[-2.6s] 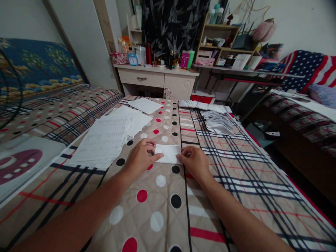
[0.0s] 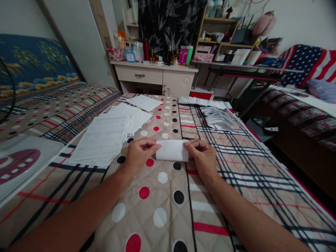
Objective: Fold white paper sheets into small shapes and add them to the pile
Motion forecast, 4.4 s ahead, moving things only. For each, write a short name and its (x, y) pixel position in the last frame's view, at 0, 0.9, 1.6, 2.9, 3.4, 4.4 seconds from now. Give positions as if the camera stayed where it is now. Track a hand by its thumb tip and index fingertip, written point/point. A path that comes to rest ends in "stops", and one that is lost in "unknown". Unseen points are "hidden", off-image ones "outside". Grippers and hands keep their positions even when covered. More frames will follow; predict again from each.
left hand: (160, 145)/(157, 145) (161, 145)/(156, 145) (162, 146)/(155, 147) (167, 163)/(169, 155) (165, 157)/(167, 154) (160, 159)/(165, 151)
right hand: (186, 143)/(189, 149) (186, 143)/(189, 150) (185, 143)/(189, 150) (184, 150)/(184, 150) (142, 188)/(156, 150) (146, 199)/(158, 156)

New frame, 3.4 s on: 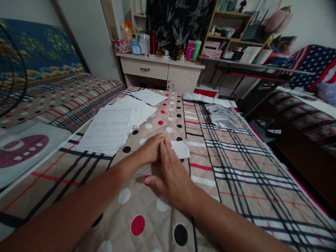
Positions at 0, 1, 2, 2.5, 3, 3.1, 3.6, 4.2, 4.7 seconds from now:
folded white paper sheet: (176, 149) (177, 148) (180, 138) (176, 128) (181, 130) (179, 131) (179, 132) (186, 132) (182, 133)
left hand: (169, 150)/(171, 147) (163, 151)/(169, 144) (172, 143)/(169, 140) (172, 135)/(170, 138) (180, 144)/(177, 139) (181, 146)/(178, 140) (173, 144)/(172, 147) (169, 141)/(170, 146) (176, 141)/(173, 148)
right hand: (147, 175)/(162, 142) (150, 186)/(162, 148) (189, 138)/(192, 131) (183, 141)/(183, 144) (184, 139)/(183, 148) (182, 140)/(184, 151) (180, 143)/(181, 151) (188, 140)/(192, 149) (183, 142)/(187, 149)

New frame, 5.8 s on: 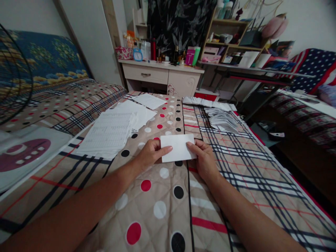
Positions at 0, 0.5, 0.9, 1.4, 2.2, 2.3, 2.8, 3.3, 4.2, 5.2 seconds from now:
folded white paper sheet: (178, 148) (175, 156) (185, 143) (174, 145) (169, 138) (170, 139) (171, 139) (172, 141) (171, 139) (176, 148)
left hand: (173, 148)/(171, 154) (170, 140)/(165, 152) (153, 129)/(151, 144) (175, 149)/(168, 157) (170, 144)/(164, 153) (171, 144)/(165, 153) (172, 146)/(167, 153) (173, 148)/(168, 154) (173, 147)/(168, 146) (166, 155)/(171, 162)
right hand: (186, 144)/(184, 145) (181, 146)/(180, 153) (192, 140)/(188, 145) (190, 140)/(190, 147) (186, 143)/(188, 142) (184, 144)/(188, 142) (184, 145)/(190, 134) (186, 144)/(189, 133) (181, 148)/(181, 145) (190, 148)/(185, 144)

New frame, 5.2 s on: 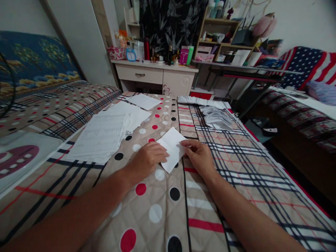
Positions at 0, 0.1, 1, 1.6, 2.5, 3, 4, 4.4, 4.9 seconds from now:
left hand: (161, 156)/(167, 163) (160, 156)/(167, 162) (167, 172)/(170, 173) (167, 170)/(170, 172) (165, 164)/(172, 165) (171, 168)/(177, 165) (164, 153)/(154, 159) (164, 157)/(154, 159) (165, 154)/(156, 157)
right hand: (185, 148)/(181, 143) (184, 149)/(181, 146) (185, 157)/(186, 156) (180, 160)/(185, 162) stops

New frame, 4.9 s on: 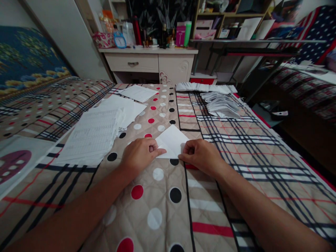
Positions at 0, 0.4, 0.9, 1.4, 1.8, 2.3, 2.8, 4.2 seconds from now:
left hand: (164, 150)/(154, 153) (165, 150)/(155, 153) (164, 151)/(162, 147) (175, 156)/(164, 147) (174, 154)/(164, 147) (151, 154)/(165, 149) (166, 170)/(170, 157) (159, 162)/(171, 156)
right hand: (181, 155)/(187, 157) (182, 155)/(186, 157) (182, 155)/(186, 157) (181, 155)/(186, 157) (175, 156)/(185, 157) (177, 158)/(186, 158) (177, 157)/(186, 157) (185, 154)/(182, 145)

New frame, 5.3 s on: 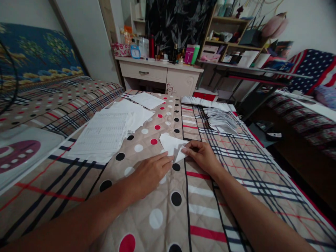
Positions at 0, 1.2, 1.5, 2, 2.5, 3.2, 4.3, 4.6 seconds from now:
right hand: (182, 150)/(184, 153) (180, 147)/(182, 148) (179, 147)/(182, 147) (178, 146)/(181, 146) (177, 158)/(179, 144) (179, 147)/(181, 148) (179, 147)/(181, 147) (172, 160)/(172, 147)

